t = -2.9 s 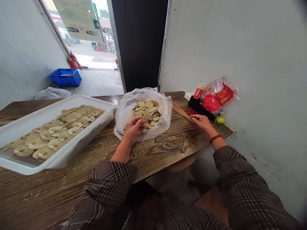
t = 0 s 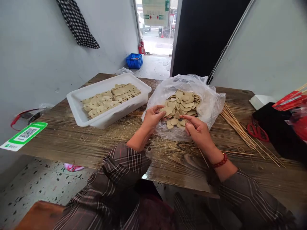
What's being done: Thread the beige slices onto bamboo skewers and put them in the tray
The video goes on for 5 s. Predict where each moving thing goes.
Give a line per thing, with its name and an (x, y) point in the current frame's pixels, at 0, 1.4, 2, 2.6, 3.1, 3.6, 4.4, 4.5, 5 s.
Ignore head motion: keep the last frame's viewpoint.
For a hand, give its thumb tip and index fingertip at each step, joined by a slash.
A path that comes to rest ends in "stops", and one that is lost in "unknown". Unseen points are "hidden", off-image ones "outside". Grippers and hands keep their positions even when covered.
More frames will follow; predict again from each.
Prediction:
bamboo skewer: (190, 131) (185, 133) (185, 134) (185, 134) (185, 133) (184, 133) (185, 133) (185, 132) (183, 132)
beige oval slice: (167, 111) (166, 109) (168, 109) (168, 112) (167, 111) (170, 113) (175, 116) (171, 119) (168, 116)
left hand: (167, 112)/(166, 109) (166, 111)/(166, 108) (166, 112)/(168, 111) (168, 112)/(167, 109) (167, 110)/(166, 109) (169, 112)/(168, 111) (173, 117)/(173, 110) (172, 114)/(171, 108) (170, 109)/(169, 113)
right hand: (185, 123)/(179, 118) (179, 129)/(172, 123) (179, 128)/(173, 123) (179, 128)/(173, 123) (179, 128)/(175, 125) (179, 128)/(174, 125) (179, 126)/(176, 127) (179, 126)/(176, 128) (177, 126)/(173, 127)

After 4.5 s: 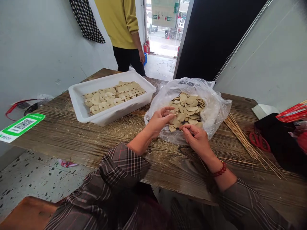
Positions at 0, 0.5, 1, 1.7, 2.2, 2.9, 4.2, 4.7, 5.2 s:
bamboo skewer: (189, 136) (186, 136) (191, 135) (200, 133) (189, 136) (186, 139) stops
beige oval slice: (176, 121) (173, 118) (185, 121) (190, 113) (176, 124) stops
beige oval slice: hidden hidden hidden (178, 118) (165, 110) (164, 109) (169, 110) stops
left hand: (177, 116)/(176, 110) (176, 111)/(174, 115) (185, 118)/(181, 124) (178, 117)/(179, 117) (167, 110)/(164, 108) (163, 107)/(161, 106) (169, 110)/(167, 110) (166, 108)/(162, 108) (168, 110)/(165, 110)
right hand: (183, 129)/(180, 130) (181, 129)/(177, 129) (185, 126)/(182, 128) (196, 119)/(192, 122) (184, 128)/(181, 131) (181, 132)/(178, 134) stops

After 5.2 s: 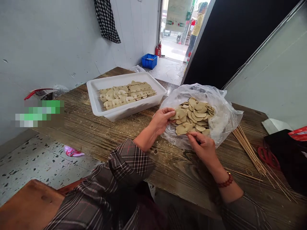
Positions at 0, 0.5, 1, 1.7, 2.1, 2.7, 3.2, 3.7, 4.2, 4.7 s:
bamboo skewer: (193, 141) (193, 141) (193, 141) (194, 140) (194, 139) (194, 140) (194, 139) (193, 139) (195, 139) (209, 130)
beige oval slice: (183, 129) (183, 128) (183, 128) (185, 127) (185, 127) (186, 127) (186, 127) (184, 125) (188, 128) (206, 119)
beige oval slice: (178, 114) (180, 114) (181, 113) (185, 118) (184, 120) (185, 119) (187, 119) (186, 117) (190, 121) (206, 112)
left hand: (178, 112)/(174, 112) (178, 113)/(175, 111) (178, 114)/(175, 112) (187, 118)/(185, 118) (187, 122)/(183, 119) (186, 120)/(183, 119) (188, 119)/(190, 119) (187, 117)/(188, 116) (191, 120)/(190, 120) (175, 112)/(176, 112)
right hand: (189, 136)/(186, 136) (189, 135)/(186, 136) (189, 134)/(185, 136) (191, 132)/(187, 135) (191, 132)/(187, 135) (191, 132)/(187, 134) (190, 133)/(187, 135) (189, 133)/(186, 135) (191, 132)/(189, 136) (209, 125)/(205, 128)

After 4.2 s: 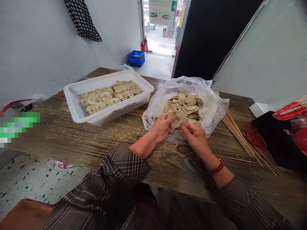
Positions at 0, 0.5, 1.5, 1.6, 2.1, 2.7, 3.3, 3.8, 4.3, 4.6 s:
bamboo skewer: (186, 134) (199, 123) (195, 124) (195, 123) (196, 122) (196, 121) (203, 121) (199, 121) (196, 124) (195, 125)
beige oval slice: (178, 123) (195, 113) (191, 114) (192, 113) (192, 112) (193, 111) (199, 111) (195, 112) (191, 115) (191, 115)
beige oval slice: (179, 116) (194, 105) (190, 106) (190, 106) (191, 105) (192, 103) (198, 103) (194, 105) (190, 107) (189, 108)
beige oval slice: hidden hidden hidden hidden (166, 107) (171, 104) (167, 116) stops
left hand: (180, 116)/(180, 115) (164, 109)/(165, 109) (169, 113)/(171, 108) (170, 114)/(170, 107) (163, 111)/(163, 106) (168, 104)/(168, 104) (162, 118)/(167, 114) (164, 121)/(163, 116) (163, 118)/(163, 116) (164, 116)/(166, 115)
right hand: (181, 127)/(180, 131) (198, 118)/(195, 122) (194, 119)/(191, 122) (194, 119)/(191, 122) (195, 118)/(191, 120) (196, 117)/(192, 120) (201, 115)/(197, 119) (197, 117)/(194, 121) (194, 120)/(192, 124) (194, 121)/(192, 124)

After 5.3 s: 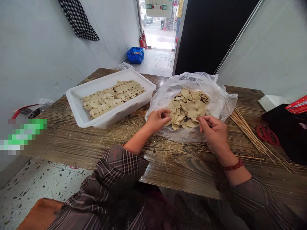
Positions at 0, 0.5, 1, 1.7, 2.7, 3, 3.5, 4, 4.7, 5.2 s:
bamboo skewer: (201, 123) (199, 123) (199, 123) (191, 132) (189, 134) stops
beige oval slice: (195, 114) (195, 113) (194, 113) (182, 125) (180, 128) stops
beige oval slice: (193, 106) (192, 106) (192, 106) (177, 119) (175, 122) stops
beige oval slice: (169, 119) (169, 120) (169, 121) (162, 109) (160, 106) (162, 108) (166, 109) (163, 108) (165, 110) (166, 109)
left hand: (171, 119)/(171, 114) (168, 121)/(169, 115) (169, 121)/(170, 116) (163, 109)/(161, 105) (161, 107)/(160, 105) (163, 109)/(162, 107) (167, 111)/(166, 109) (162, 108)/(161, 107) (165, 110)/(163, 110) (165, 109)/(165, 109)
right hand: (199, 119)/(197, 122) (198, 119)/(196, 123) (198, 119)/(195, 122) (187, 130)/(186, 133) (185, 132)/(185, 137) (185, 132)/(185, 136) (185, 131)/(184, 136) stops

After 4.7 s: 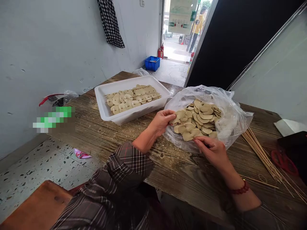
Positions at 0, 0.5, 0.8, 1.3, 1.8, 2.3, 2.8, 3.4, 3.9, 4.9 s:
bamboo skewer: (198, 142) (198, 142) (198, 143) (197, 143) (199, 142) (198, 141) (198, 143) (195, 141) (193, 141) (209, 134)
beige oval slice: (190, 135) (190, 134) (189, 135) (190, 134) (191, 133) (190, 132) (190, 134) (184, 128) (185, 130) (206, 123)
beige oval slice: (186, 129) (186, 128) (186, 128) (186, 128) (188, 126) (187, 125) (187, 126) (181, 121) (182, 123) (204, 116)
beige oval slice: (179, 116) (180, 116) (181, 116) (183, 118) (184, 117) (184, 116) (181, 117) (176, 112) (178, 115) (203, 108)
left hand: (179, 116)/(177, 116) (179, 115)/(178, 115) (179, 117)/(179, 115) (183, 120)/(182, 113) (187, 122)/(187, 119) (183, 114)/(187, 117) (173, 106)/(186, 111) (181, 111)/(186, 111) (184, 115)/(187, 113) (179, 112)/(179, 112)
right hand: (195, 141)/(192, 142) (195, 140)/(192, 142) (195, 140)/(192, 143) (195, 139)/(192, 143) (197, 138)/(193, 140) (196, 138)/(193, 141) (197, 139)/(193, 141) (193, 140)/(188, 139) (193, 140)/(188, 138) (210, 131)/(205, 132)

